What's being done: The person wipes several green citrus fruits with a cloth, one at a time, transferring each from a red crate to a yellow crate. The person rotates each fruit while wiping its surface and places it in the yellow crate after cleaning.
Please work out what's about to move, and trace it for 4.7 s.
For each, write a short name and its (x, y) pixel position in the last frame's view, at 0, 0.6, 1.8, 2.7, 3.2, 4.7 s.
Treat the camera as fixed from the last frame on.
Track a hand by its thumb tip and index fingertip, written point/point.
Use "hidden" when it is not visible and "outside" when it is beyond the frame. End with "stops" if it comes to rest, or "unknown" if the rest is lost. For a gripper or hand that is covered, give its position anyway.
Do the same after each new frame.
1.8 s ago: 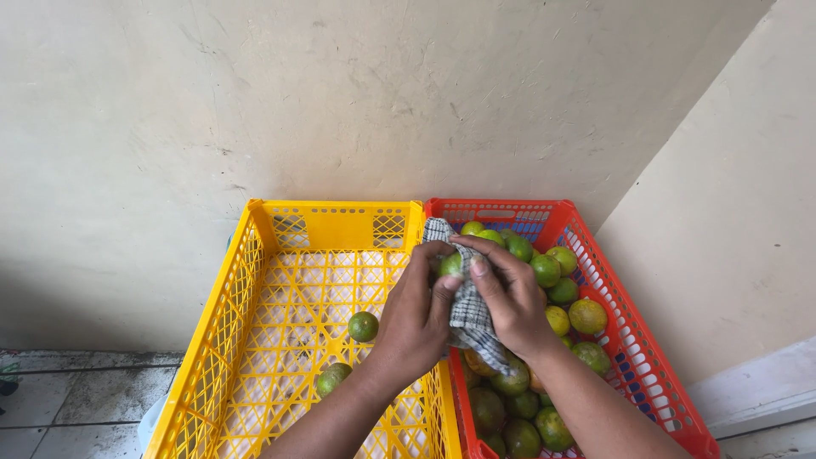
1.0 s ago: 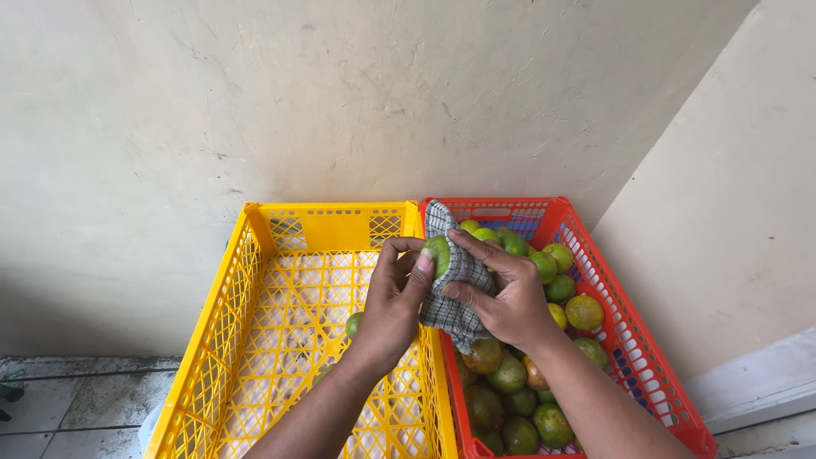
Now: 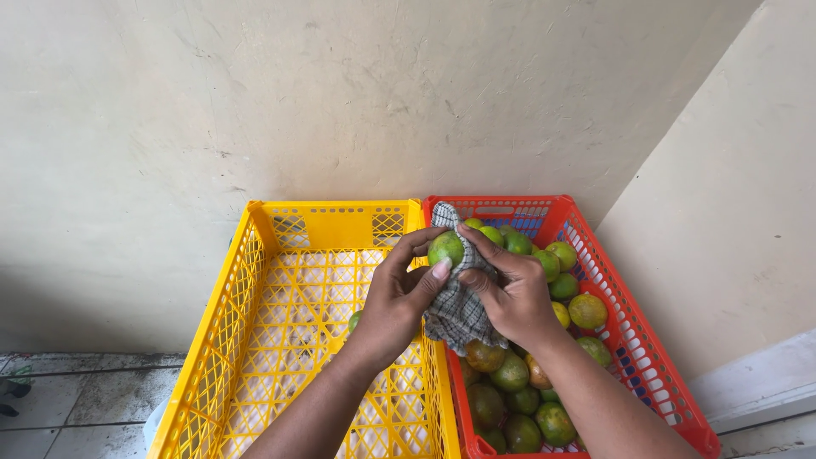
checkered cloth: (459, 291) (456, 288) (456, 294) (453, 296) (440, 292) (445, 305)
green citrus fruit with yellow patch: (445, 251) (440, 254) (440, 252) (438, 259) (431, 257) (428, 259)
left hand: (446, 264)/(446, 229) (440, 267)/(432, 223) (429, 256)/(440, 226) (427, 256)/(435, 234) (417, 246)/(437, 237) (404, 254)/(419, 238)
right hand: (462, 270)/(463, 225) (451, 281)/(454, 230) (479, 255)/(457, 224) (472, 264)/(451, 232) (449, 281)/(432, 246) (439, 287)/(425, 240)

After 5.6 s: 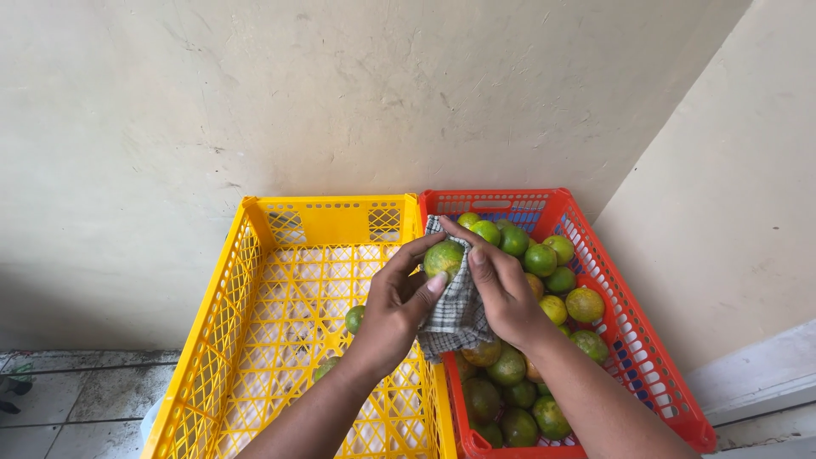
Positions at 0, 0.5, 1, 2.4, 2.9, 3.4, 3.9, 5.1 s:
checkered cloth: (456, 300) (449, 300) (445, 299) (444, 295) (437, 296) (443, 295) (441, 294) (441, 300)
green citrus fruit with yellow patch: (444, 260) (440, 257) (436, 260) (430, 258) (424, 255) (428, 253) (429, 252) (421, 257)
left hand: (447, 279)/(449, 234) (444, 274)/(445, 233) (436, 264)/(437, 239) (416, 260)/(422, 233) (412, 251)/(421, 240) (417, 250)/(435, 242) (420, 254)/(427, 226) (419, 257)/(418, 235)
right hand: (476, 251)/(442, 217) (469, 269)/(452, 213) (467, 279)/(443, 213) (455, 260)/(439, 236) (440, 278)/(429, 247) (450, 271)/(441, 243) (457, 260)/(448, 230) (440, 276)/(435, 243)

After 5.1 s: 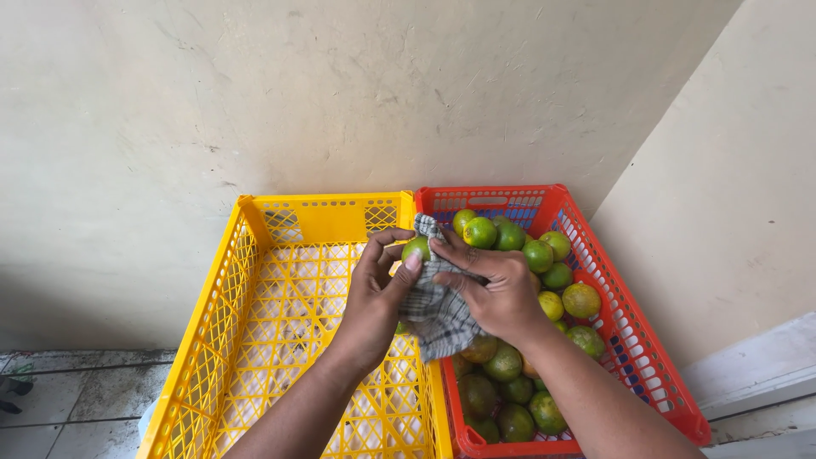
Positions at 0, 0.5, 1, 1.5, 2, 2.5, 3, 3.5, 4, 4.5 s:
checkered cloth: (439, 298) (439, 295) (437, 294) (433, 296) (431, 296) (433, 297) (430, 303) (427, 293) (422, 288) (433, 287)
green citrus fruit with yellow patch: (418, 255) (424, 250) (420, 251) (422, 248) (417, 249) (419, 250) (422, 267) (415, 251) (410, 237) (424, 250)
left hand: (415, 255)/(415, 233) (410, 244)/(424, 223) (415, 247)/(423, 229) (413, 254)/(420, 223) (404, 247)/(412, 222) (404, 250)/(412, 229) (403, 244)/(417, 241) (404, 254)/(412, 231) (396, 248)/(396, 216) (422, 262)/(426, 225)
right hand: (437, 274)/(431, 241) (443, 273)/(438, 234) (438, 278)/(436, 239) (443, 271)/(438, 224) (440, 268)/(429, 229) (439, 274)/(426, 237) (433, 277)/(422, 252) (439, 266)/(429, 226) (438, 262)/(423, 219) (435, 266)/(422, 221)

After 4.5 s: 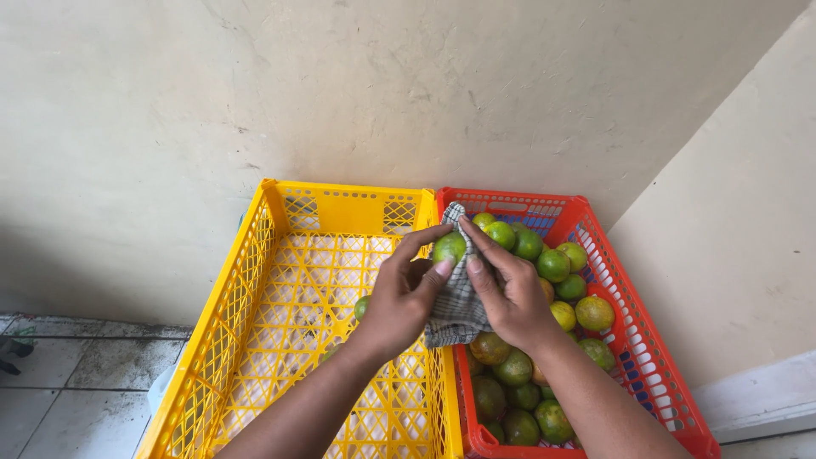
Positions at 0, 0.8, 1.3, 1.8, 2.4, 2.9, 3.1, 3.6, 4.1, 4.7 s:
checkered cloth: (456, 288) (455, 297) (454, 291) (455, 290) (510, 325) (553, 348) (550, 347) (518, 321) (504, 269) (480, 286)
green citrus fruit with yellow patch: (449, 250) (447, 258) (450, 256) (454, 250) (455, 261) (498, 307) (493, 328) (526, 432) stops
green citrus fruit: (365, 307) (365, 307) (365, 307) (365, 307) (365, 307) (369, 308) (371, 309) (373, 309) (419, 272) (453, 269)
left hand: (446, 262)/(452, 226) (450, 258)/(451, 236) (433, 252)/(446, 233) (447, 249)/(455, 235) (464, 277)/(437, 245) (439, 268)/(420, 261) (403, 297)/(379, 283) (384, 329)/(368, 306) (433, 282)/(410, 255) (464, 275)/(446, 251)
right hand: (460, 267)/(450, 221) (458, 279)/(451, 234) (459, 277)/(457, 231) (463, 268)/(457, 223) (494, 242)/(472, 227) (477, 313)/(474, 288) (473, 307)/(478, 308) (487, 296)/(488, 257) (524, 252)/(519, 230) (502, 277)/(474, 252)

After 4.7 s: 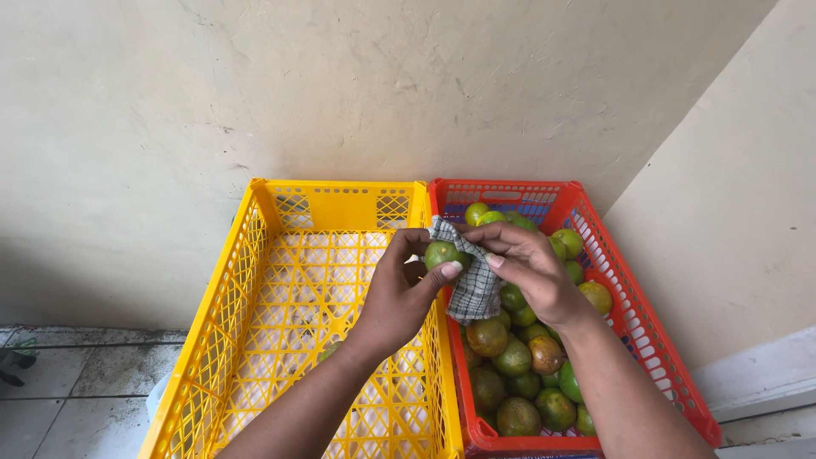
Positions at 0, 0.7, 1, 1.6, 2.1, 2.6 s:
checkered cloth: (472, 274) (466, 278) (467, 277) (460, 289) (455, 295) (458, 289)
green citrus fruit: (444, 258) (440, 241) (450, 255) (441, 251) stops
left hand: (456, 263)/(438, 241) (455, 264)/(431, 222) (466, 277)/(452, 234) (445, 258)/(443, 226) (422, 244)/(429, 229) (426, 245)/(436, 229)
right hand: (493, 264)/(465, 240) (511, 247)/(471, 231) (481, 247)/(464, 268) (468, 261)/(453, 220) (456, 277)/(453, 227) (448, 273)/(452, 220)

